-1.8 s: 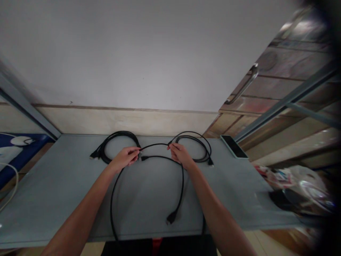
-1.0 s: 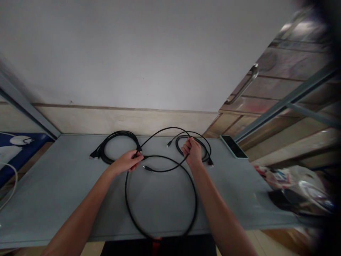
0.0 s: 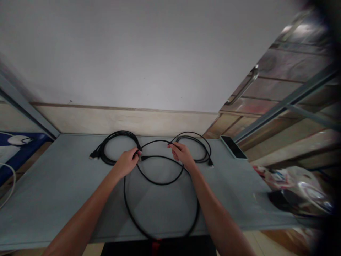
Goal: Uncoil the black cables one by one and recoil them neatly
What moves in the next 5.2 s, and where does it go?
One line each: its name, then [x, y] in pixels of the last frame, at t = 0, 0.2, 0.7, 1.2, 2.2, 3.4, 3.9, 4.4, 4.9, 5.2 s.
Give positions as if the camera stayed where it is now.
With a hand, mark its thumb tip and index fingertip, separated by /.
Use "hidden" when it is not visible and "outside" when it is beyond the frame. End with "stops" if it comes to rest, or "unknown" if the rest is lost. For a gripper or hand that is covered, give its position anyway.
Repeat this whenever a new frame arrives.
black HDMI cable: [160, 181] [159, 180] [158, 176] [154, 193] [157, 185] [151, 180] [152, 186] [154, 172] [152, 176] [154, 181]
left hand: [139, 155]/[141, 155] [138, 148]/[138, 144] [138, 146]/[139, 147] [145, 157]/[146, 155] [147, 153]/[147, 159] [144, 155]/[146, 156] [146, 157]/[149, 157] [144, 155]/[146, 152] [141, 155]/[144, 154] [145, 158]/[148, 157]
right hand: [171, 145]/[169, 147] [170, 145]/[169, 149] [174, 143]/[173, 144] [151, 167]/[148, 164] [163, 153]/[162, 152] [165, 151]/[163, 153] [156, 158]/[155, 161] [171, 144]/[171, 146] [165, 151]/[165, 155] [160, 158]/[161, 159]

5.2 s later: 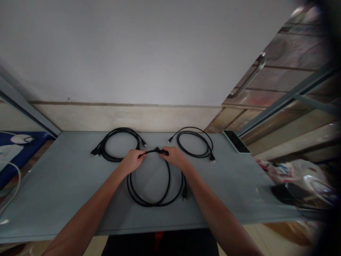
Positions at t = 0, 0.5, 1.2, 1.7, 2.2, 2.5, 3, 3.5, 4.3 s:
black HDMI cable: [156, 176] [160, 173] [154, 177] [158, 164] [156, 163] [156, 168] [156, 178] [161, 162] [161, 160]
left hand: [146, 154]/[149, 153] [148, 156]/[148, 160] [146, 153]/[148, 149] [145, 149]/[145, 151] [141, 147]/[142, 150] [141, 149]/[143, 148] [147, 154]/[149, 154] [148, 156]/[148, 151] [145, 151]/[145, 146]
right hand: [161, 154]/[162, 155] [171, 149]/[171, 149] [161, 148]/[157, 148] [173, 139]/[170, 140] [169, 141]/[170, 147] [166, 144]/[164, 148] [163, 147]/[161, 151] [179, 137]/[176, 140] [174, 139]/[172, 142]

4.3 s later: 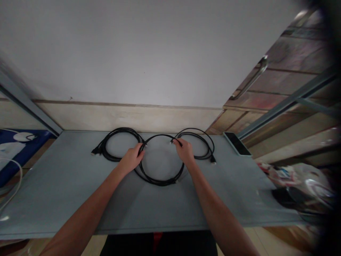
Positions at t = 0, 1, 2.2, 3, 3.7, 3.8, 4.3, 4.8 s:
black HDMI cable: [161, 161] [160, 162] [167, 176] [153, 186] [154, 177] [153, 172] [150, 170] [147, 163]
left hand: [145, 152]/[146, 147] [142, 158]/[136, 162] [150, 166]/[146, 161] [150, 157]/[150, 154] [147, 152]/[146, 154] [145, 150]/[145, 152] [142, 148]/[143, 146] [137, 143]/[137, 140]
right hand: [174, 140]/[173, 143] [173, 140]/[173, 146] [168, 152]/[169, 152] [156, 156]/[152, 155] [164, 147]/[161, 152] [166, 145]/[165, 149] [158, 150]/[155, 148] [161, 144]/[158, 139]

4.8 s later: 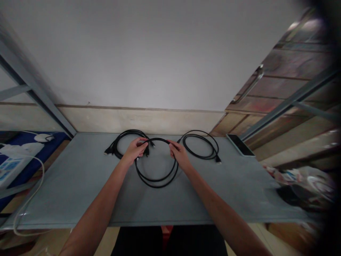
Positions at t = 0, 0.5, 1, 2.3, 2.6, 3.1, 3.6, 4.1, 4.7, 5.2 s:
black HDMI cable: [157, 162] [158, 159] [159, 155] [158, 155] [150, 150] [131, 145] stops
black HDMI cable: [200, 146] [200, 146] [200, 146] [200, 146] [200, 146] [200, 146] [200, 146] [200, 146] [194, 150] [186, 161]
left hand: [149, 143]/[147, 141] [147, 139]/[147, 141] [149, 139]/[145, 146] [149, 139]/[144, 146] [139, 135]/[136, 131] [119, 138]/[118, 136] [114, 139]/[113, 144] [111, 138]/[111, 142] [167, 155]/[167, 151] [151, 151]/[152, 150]
right hand: [170, 144]/[167, 140] [175, 143]/[171, 145] [177, 142]/[175, 146] [172, 146]/[171, 141] [166, 141]/[165, 134] [146, 136]/[146, 131] [150, 142]/[151, 138] [174, 141]/[171, 136] [169, 151]/[168, 152] [176, 147]/[178, 150]

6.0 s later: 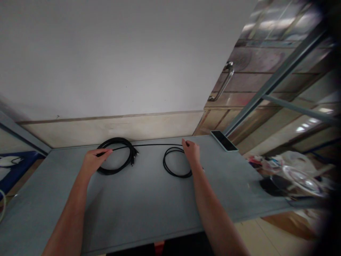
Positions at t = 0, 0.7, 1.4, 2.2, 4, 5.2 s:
black HDMI cable: [174, 158] [166, 167] [152, 182] [156, 166] [149, 159] [150, 179]
left hand: [112, 150]/[111, 149] [136, 159]/[140, 158] [136, 155]/[139, 156] [117, 148]/[119, 150] [110, 145]/[112, 145] [124, 151]/[126, 150]
right hand: [183, 139]/[184, 148] [167, 145]/[171, 152] [158, 151]/[156, 153] [172, 142]/[171, 143] [174, 144]/[172, 139] [164, 151]/[159, 150]

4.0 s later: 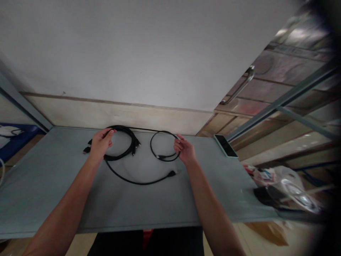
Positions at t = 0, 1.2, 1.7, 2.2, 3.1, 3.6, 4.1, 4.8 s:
black HDMI cable: [150, 151] [149, 171] [151, 161] [150, 171] [154, 169] [154, 163] [154, 162] [149, 175]
left hand: [115, 131]/[117, 131] [129, 140]/[130, 139] [112, 130]/[114, 131] [127, 140]/[128, 140] [122, 134]/[125, 138] unknown
right hand: [180, 141]/[178, 136] [169, 145]/[164, 144] [183, 142]/[179, 139] [177, 146]/[174, 143] [173, 143]/[171, 143] [185, 138]/[187, 141] [187, 137]/[186, 144] [180, 145]/[177, 150]

